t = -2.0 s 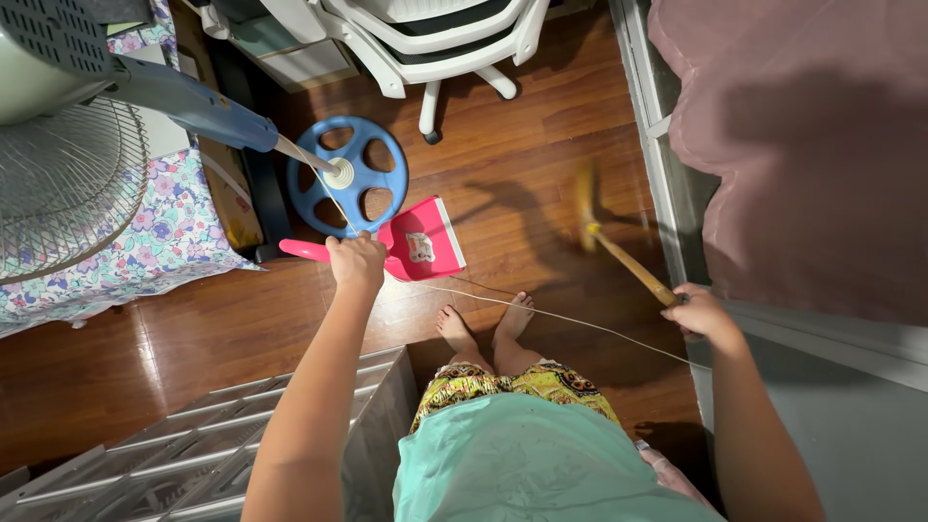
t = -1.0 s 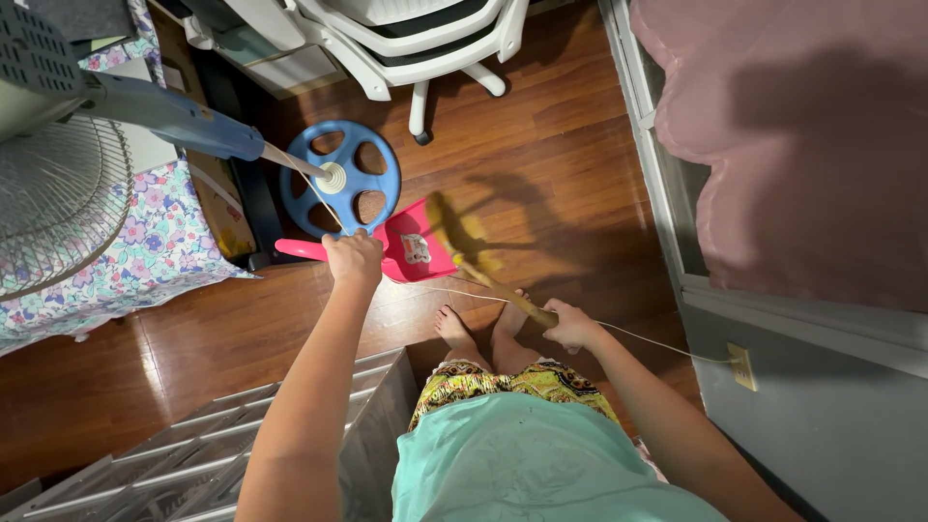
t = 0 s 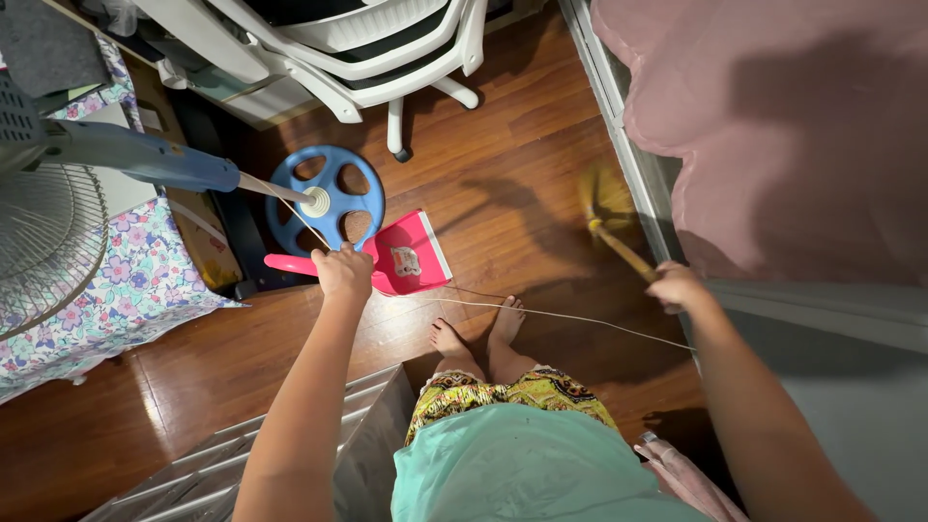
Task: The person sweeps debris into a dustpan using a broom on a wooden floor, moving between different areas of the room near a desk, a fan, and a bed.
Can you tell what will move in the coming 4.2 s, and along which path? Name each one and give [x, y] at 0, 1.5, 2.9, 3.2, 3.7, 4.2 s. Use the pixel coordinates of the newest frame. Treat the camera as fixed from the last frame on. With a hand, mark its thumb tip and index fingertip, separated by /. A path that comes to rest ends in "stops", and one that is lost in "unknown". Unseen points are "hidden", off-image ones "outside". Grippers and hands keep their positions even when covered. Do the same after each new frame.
yellow straw broom: [605, 235] [592, 244] [580, 439] [559, 495] [553, 491] [538, 420]
pink long-handled dustpan: [402, 260] [487, 219] [574, 336] [555, 332] [574, 313] [572, 333]
left hand: [352, 274]/[356, 269] [386, 228]/[394, 226] [567, 241]/[573, 245] [557, 269]/[565, 278] [566, 272]/[577, 275] [572, 295]/[582, 301]
right hand: [646, 291]/[652, 273] [630, 346]/[639, 328] [488, 509]/outside outside [502, 510]/[506, 514] [466, 457]/[487, 454]

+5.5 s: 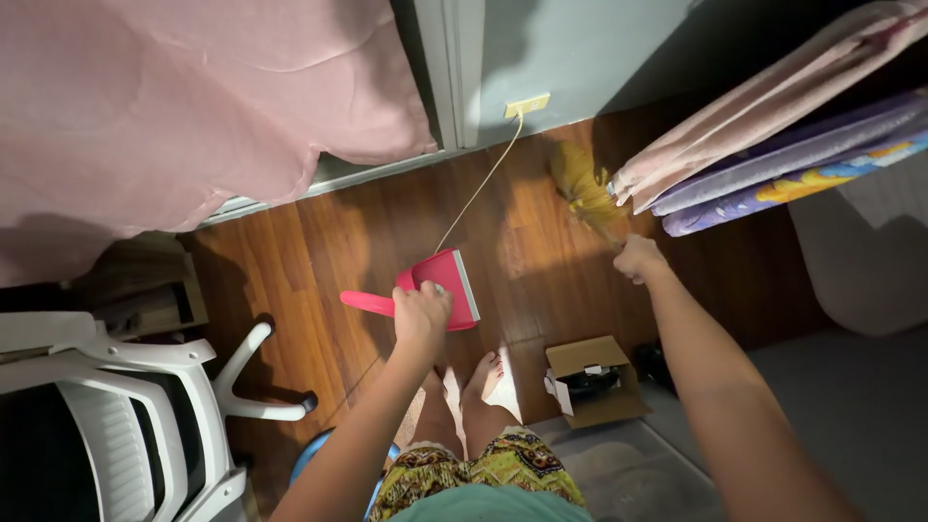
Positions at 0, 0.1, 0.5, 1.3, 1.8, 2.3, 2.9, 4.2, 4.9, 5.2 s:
yellow straw broom: [594, 215] [575, 216] [524, 284] [644, 292] [639, 310] [525, 316] [579, 302] [496, 335] [641, 321] [600, 321]
pink long-handled dustpan: [439, 286] [440, 283] [443, 280] [454, 290] [457, 297] [468, 300] [462, 307] [449, 319] [457, 318] [459, 316]
right hand: [621, 261]/[621, 248] [615, 269]/[611, 254] [613, 348]/[595, 323] [718, 390]/[718, 362] [670, 376]/[673, 364] [585, 405]/[584, 379] [683, 410]/[675, 381] [582, 416]/[577, 393] [663, 371]/[667, 363] [621, 377]/[620, 363]

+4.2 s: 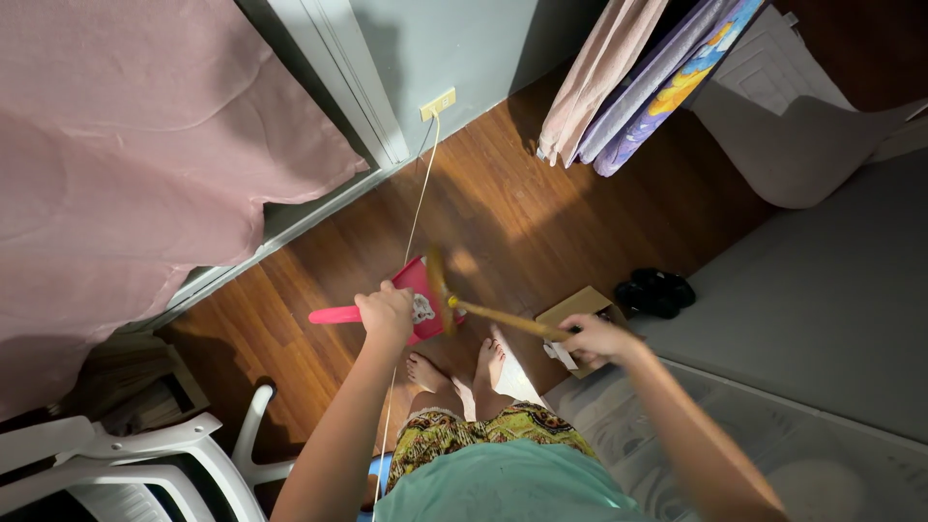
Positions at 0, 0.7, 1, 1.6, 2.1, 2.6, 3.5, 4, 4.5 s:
yellow straw broom: [468, 307] [594, 253] [560, 268] [469, 312] [540, 260] [596, 253] [479, 307] [564, 257] [575, 275]
pink long-handled dustpan: [418, 304] [424, 300] [425, 297] [422, 298] [415, 302] [413, 304] [414, 310] [421, 327] [407, 370]
left hand: [398, 314]/[402, 305] [394, 320]/[401, 307] [393, 311]/[399, 305] [389, 311]/[395, 305] [388, 318]/[394, 310] [394, 328]/[399, 311] [390, 323]/[394, 311] [374, 348]/[379, 341] [368, 407]/[360, 394]
right hand: [565, 350]/[557, 333] [627, 290]/[629, 282] [594, 309]/[591, 298] [549, 354]/[540, 331] [654, 308]/[647, 287] [626, 292]/[630, 281] [583, 341]/[574, 321] [636, 304]/[635, 282] [641, 320]/[645, 304]

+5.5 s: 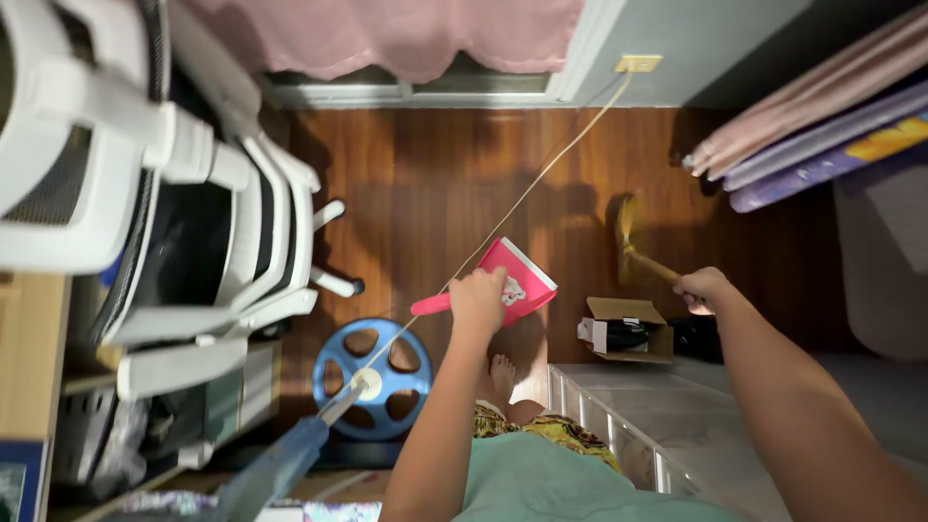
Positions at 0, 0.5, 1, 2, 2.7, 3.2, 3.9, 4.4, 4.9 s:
yellow straw broom: [634, 255] [603, 272] [544, 304] [533, 362] [519, 386] [501, 448] [497, 397] [504, 397] [511, 444]
pink long-handled dustpan: [510, 289] [490, 346] [448, 418] outside outside outside outside stops
blue and white pedestal fan: [283, 464] [283, 464] [283, 464] [283, 464] [283, 464] [283, 464] outside outside outside
left hand: [492, 293]/[497, 282] [470, 374]/[471, 364] [453, 450]/[454, 440] outside outside outside outside outside outside
right hand: [672, 289]/[676, 287] [624, 301]/[629, 302] [587, 340]/[582, 324] [611, 378]/[603, 354] [576, 418]/[570, 398] [591, 464]/[566, 438] [592, 442]/[566, 406] [572, 424]/[557, 395] [597, 438]/[564, 416]

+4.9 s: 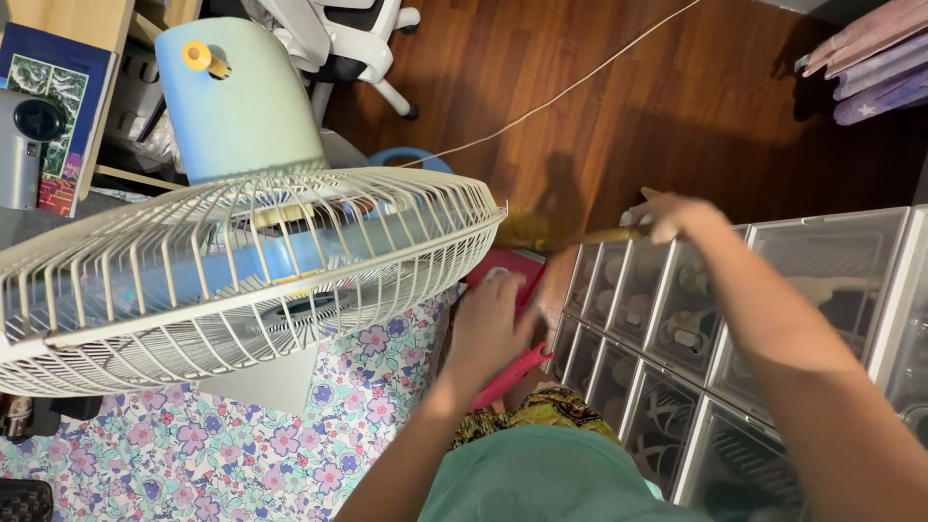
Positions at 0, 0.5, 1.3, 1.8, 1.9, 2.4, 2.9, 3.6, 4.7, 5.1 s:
yellow straw broom: [563, 241] [593, 176] [542, 279] [571, 218] [573, 214] [531, 293] [554, 273] [555, 244] [585, 249] [549, 300]
pink long-handled dustpan: [508, 278] [498, 289] [498, 305] [489, 326] [488, 326] [479, 325] [477, 318] [493, 316] [508, 375] [517, 369]
left hand: [535, 309]/[520, 280] [549, 375]/[529, 335] [542, 364]/[528, 351] [537, 385]/[525, 373] [533, 385]/[524, 371] [528, 397]/[521, 376] [530, 403]/[523, 384] [538, 404]/[523, 394] [527, 408]/[513, 386] [528, 403]/[518, 379]
right hand: [662, 238]/[627, 222] [655, 208]/[654, 190] [639, 301]/[617, 280] [649, 268]/[641, 248] [633, 265]/[634, 244] [608, 332]/[595, 311] [674, 324]/[663, 293] [612, 293]/[617, 285] [624, 298]/[627, 290] [605, 335]/[600, 324]

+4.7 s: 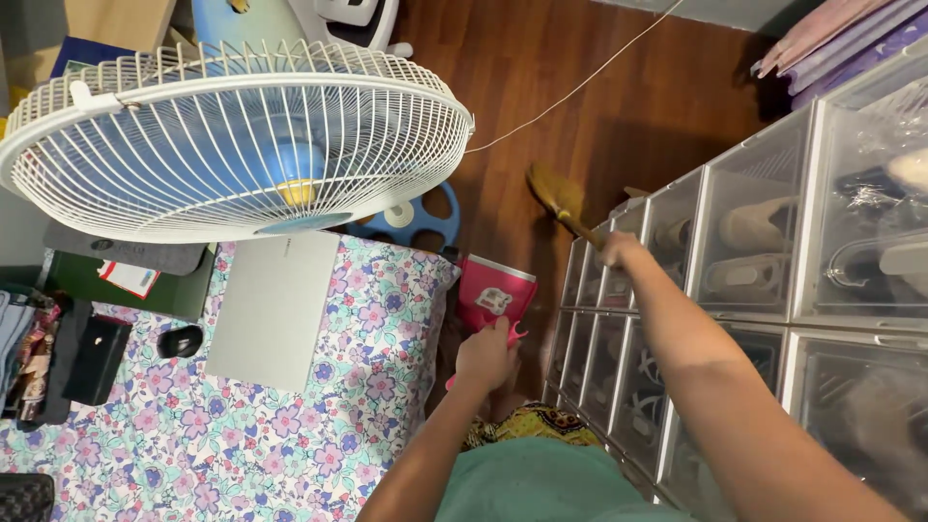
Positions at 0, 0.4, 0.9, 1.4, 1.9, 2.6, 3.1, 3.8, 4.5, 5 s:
yellow straw broom: [567, 218] [538, 269] [537, 262] [561, 195] [535, 249] [534, 292] [542, 285] [501, 335] [541, 305] [516, 341]
pink long-handled dustpan: [493, 300] [499, 295] [497, 289] [491, 279] [492, 284] [485, 313] [451, 361] [448, 376] [454, 385] [457, 386]
left hand: [516, 346]/[503, 328] [517, 341]/[506, 321] [516, 339]/[504, 326] [515, 339]/[504, 328] [516, 340]/[503, 329] [504, 359]/[493, 344] [471, 412]/[463, 394] [477, 434]/[469, 415] [468, 443]/[460, 421] [467, 441]/[458, 423]
right hand: [607, 259]/[610, 253] [593, 296]/[589, 289] [616, 266]/[613, 257] [613, 222]/[614, 223] [593, 282]/[587, 276] [616, 321]/[617, 309] [595, 348]/[592, 332] [565, 380]/[555, 362] [600, 364]/[594, 337] [571, 387]/[569, 379]

